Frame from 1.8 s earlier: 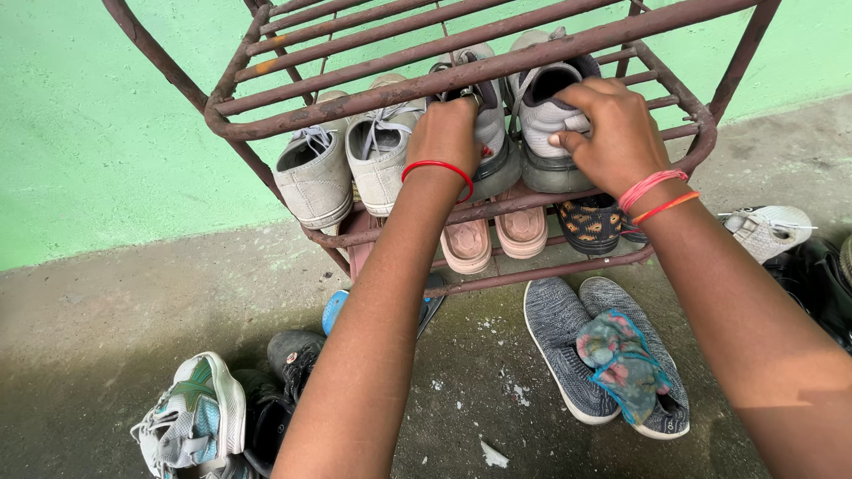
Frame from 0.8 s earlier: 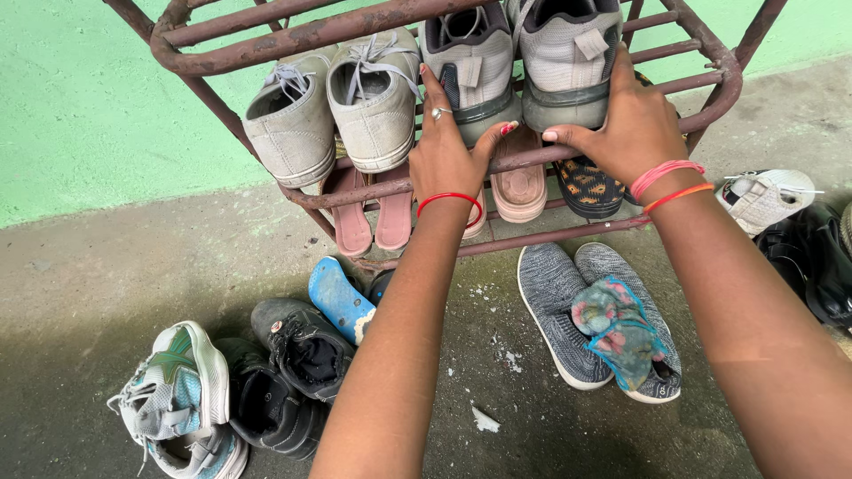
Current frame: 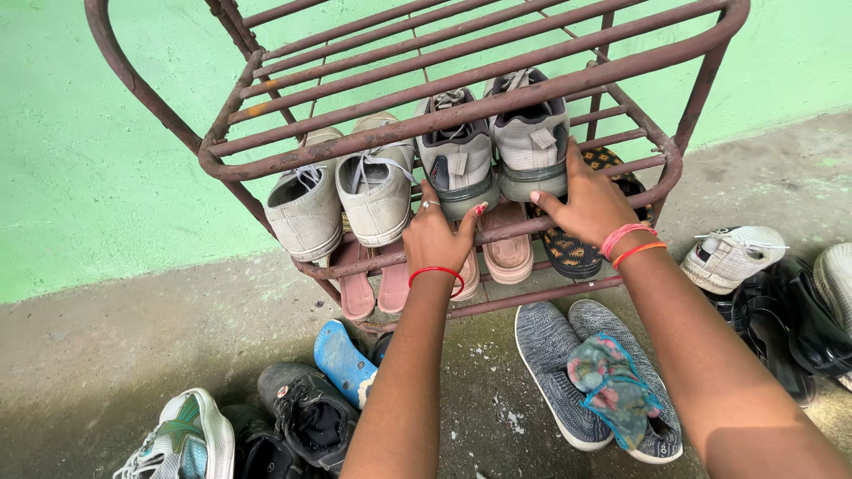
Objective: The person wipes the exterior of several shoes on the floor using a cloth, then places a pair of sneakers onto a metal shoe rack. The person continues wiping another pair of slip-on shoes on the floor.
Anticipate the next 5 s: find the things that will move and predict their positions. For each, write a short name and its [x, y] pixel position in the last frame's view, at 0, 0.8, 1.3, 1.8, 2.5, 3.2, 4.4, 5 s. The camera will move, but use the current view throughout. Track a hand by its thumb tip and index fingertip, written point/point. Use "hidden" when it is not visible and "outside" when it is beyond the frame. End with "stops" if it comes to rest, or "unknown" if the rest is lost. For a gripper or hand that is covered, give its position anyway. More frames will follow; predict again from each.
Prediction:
grey sneaker with dark sole (left shoe): [455, 153] [456, 149] [460, 184] stops
grey sneaker with dark sole (right shoe): [530, 136] [528, 133] [543, 179] stops
blue floral cloth: [612, 387] [612, 387] [612, 387] [612, 387] [597, 371] [623, 355] outside outside
grey knit slip-on shoe (left shoe): [554, 374] [554, 374] [554, 374] [554, 374] [554, 374] [561, 357] [532, 424] [486, 453]
left hand: [481, 206]/[417, 180] [479, 206]/[420, 179] [473, 220]/[423, 184] [534, 318]/[519, 253] [591, 439]/[581, 406] [600, 449]/[595, 397] outside/[491, 460] [465, 466]/[449, 448]
right hand: [537, 198]/[579, 136] [535, 198]/[578, 133] [546, 225]/[577, 152] [584, 274]/[583, 230] [598, 423]/[587, 355] [626, 374]/[628, 345] [568, 447]/[532, 425] [520, 474]/[516, 459]

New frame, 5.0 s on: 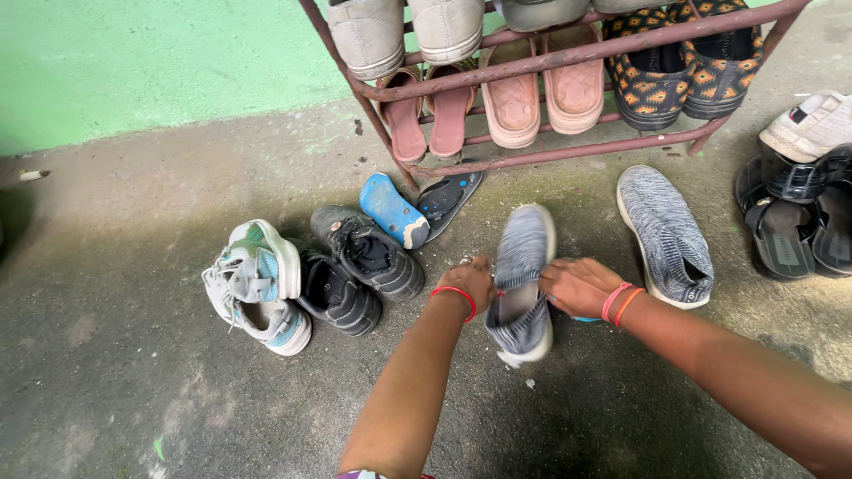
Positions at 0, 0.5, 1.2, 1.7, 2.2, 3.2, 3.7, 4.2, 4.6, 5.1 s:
blue floral cloth: [586, 318] [570, 323] [572, 342] [573, 343] [563, 230] [607, 345] [576, 360] [560, 369] [575, 337] [629, 336]
grey knit slip-on shoe (left shoe): [523, 282] [501, 294] [500, 296] [498, 293] [488, 263] [504, 292] [497, 288] [514, 284] [517, 259] [538, 260]
left hand: [501, 295]/[486, 283] [513, 331]/[508, 309] [508, 325]/[500, 314] [524, 300]/[496, 303] [538, 305]/[521, 297] [505, 351]/[479, 333] [514, 337]/[483, 341] [515, 260]/[512, 264] [500, 249]/[502, 253] [494, 282]/[482, 299]
right hand: [553, 299]/[550, 288] [549, 299]/[536, 291] [521, 324]/[553, 310] [549, 319]/[545, 305] [531, 275]/[521, 261] [544, 319]/[560, 291] [538, 324]/[546, 305] [543, 304]/[527, 331] [540, 271]/[544, 270] [563, 294]/[564, 242]

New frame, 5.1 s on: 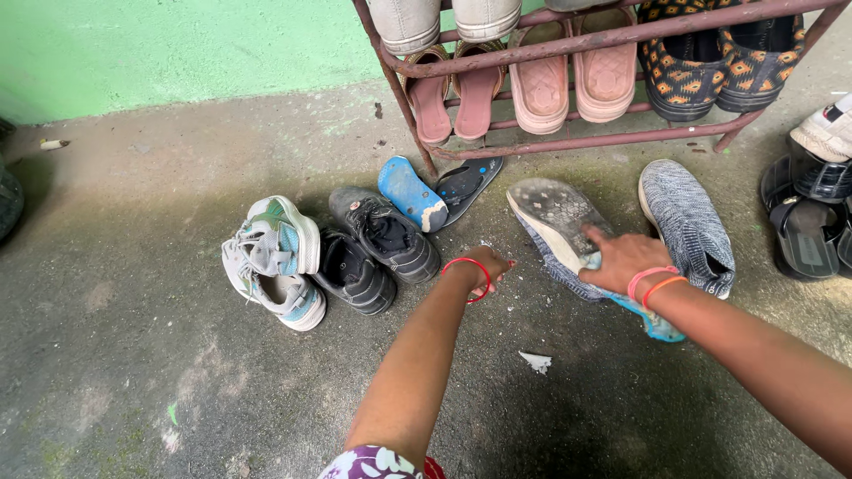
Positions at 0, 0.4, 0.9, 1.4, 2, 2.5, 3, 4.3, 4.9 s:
blue floral cloth: [652, 321] [643, 324] [579, 324] [710, 288] [698, 306] [587, 216] [526, 231] [520, 261] [555, 279]
grey knit slip-on shoe (left shoe): [566, 239] [553, 245] [542, 239] [563, 275] [569, 273] [542, 274] [545, 286] [545, 280] [545, 271]
grey knit slip-on shoe (right shoe): [687, 229] [687, 229] [687, 229] [683, 222] [685, 235] [655, 265] stops
left hand: [513, 263]/[500, 280] [513, 271]/[505, 282] [517, 241]/[505, 268] [543, 281]/[528, 275] [563, 307]/[548, 286] [525, 290]/[513, 276] [569, 318]/[537, 302] [563, 311]/[543, 301] [563, 312]/[542, 301]
right hand: [585, 278]/[588, 226] [576, 280]/[580, 233] [579, 256]/[564, 277] [673, 242]/[682, 228] [658, 278]/[679, 258] [579, 191]/[583, 168] [545, 277]/[530, 264] [527, 260]/[516, 253] [560, 279]/[550, 278]

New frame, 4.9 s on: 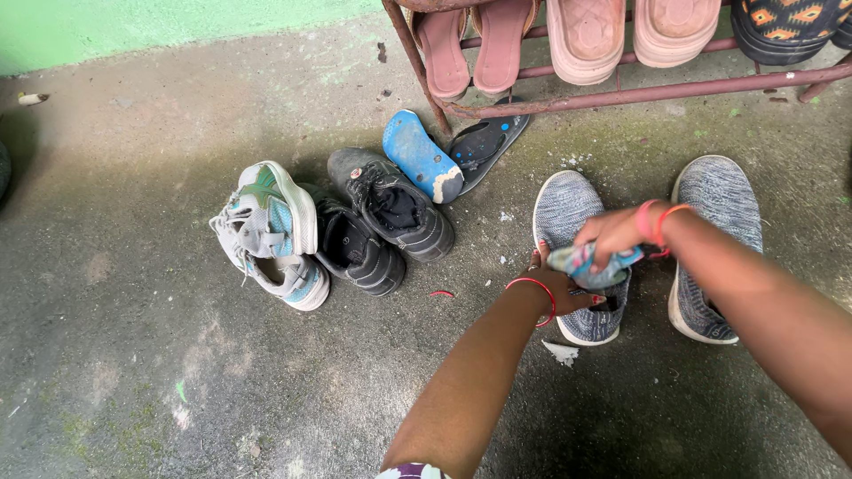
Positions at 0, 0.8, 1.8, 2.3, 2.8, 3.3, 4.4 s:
blue floral cloth: [590, 263] [587, 193] [605, 275] [650, 164] [681, 146] [580, 215] [522, 259]
grey knit slip-on shoe (left shoe): [578, 253] [581, 262] [583, 261] [581, 251] [596, 254] [536, 272] [512, 246]
left hand: [599, 305]/[573, 285] [593, 311]/[570, 269] [591, 341]/[565, 287] [644, 331]/[605, 299] [576, 247]/[575, 243] [490, 278]/[483, 282] [462, 268]/[456, 268]
right hand: [596, 265]/[583, 261] [601, 221]/[577, 205] [607, 272]/[589, 269] [683, 140]/[651, 139] [696, 133]/[686, 120] [573, 222]/[571, 198] [545, 284]/[505, 275]

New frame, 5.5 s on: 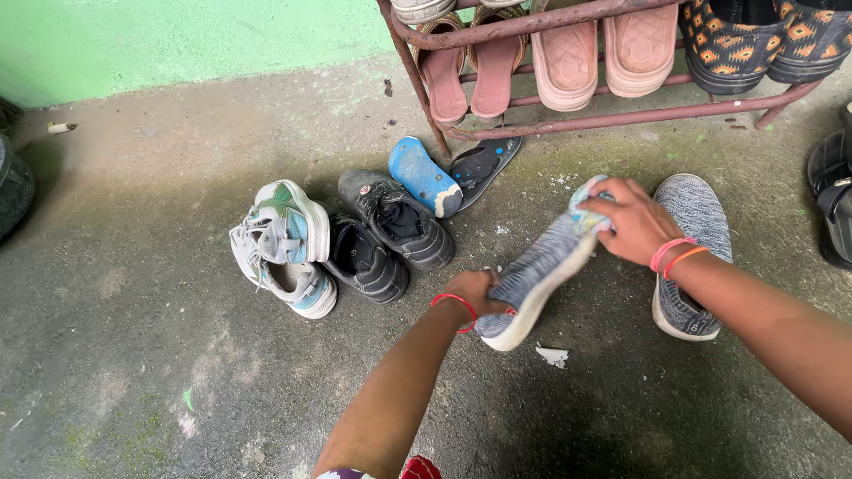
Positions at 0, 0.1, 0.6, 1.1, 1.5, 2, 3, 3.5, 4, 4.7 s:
blue floral cloth: [588, 206] [590, 208] [564, 271] [588, 232] [604, 237] [616, 228] [567, 225] [566, 245] [548, 262] [583, 262]
grey knit slip-on shoe (left shoe): [543, 271] [549, 283] [534, 290] [557, 282] [561, 282] [567, 283] [547, 270] [551, 277] [545, 288] [553, 292]
left hand: [512, 314]/[496, 287] [519, 320]/[508, 297] [582, 329]/[542, 306] [587, 294]/[543, 284] [586, 294]/[546, 292] [566, 272]/[541, 279] [563, 295]/[556, 294] [553, 308]/[551, 305] [556, 320]/[554, 319] [499, 306]/[456, 285]
right hand: [601, 234]/[578, 209] [601, 235]/[581, 211] [576, 297]/[556, 274] [611, 261]/[588, 233] [621, 253]/[600, 231] [636, 245]/[619, 227] [576, 246]/[564, 210] [590, 260]/[569, 237] [565, 274]/[543, 257] [594, 264]/[573, 265]

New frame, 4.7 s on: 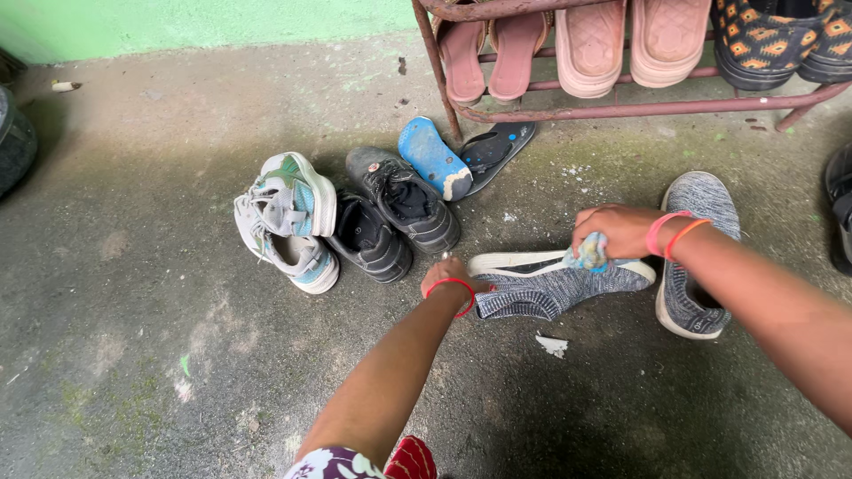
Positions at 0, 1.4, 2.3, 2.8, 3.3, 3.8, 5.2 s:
blue floral cloth: [588, 253] [525, 264] [578, 257] [644, 260] [617, 216] [583, 242] [540, 278]
left hand: [499, 294]/[456, 270] [493, 294]/[473, 270] [551, 297]/[534, 256] [540, 291]/[530, 257] [555, 278]/[523, 276] [522, 291]/[513, 272] [509, 282]/[499, 275]
right hand: [600, 256]/[578, 255] [537, 271]/[516, 268] [598, 259]/[567, 256] [662, 258]/[634, 258] [616, 230]/[607, 201] [589, 265]/[578, 234] [556, 289]/[534, 270]

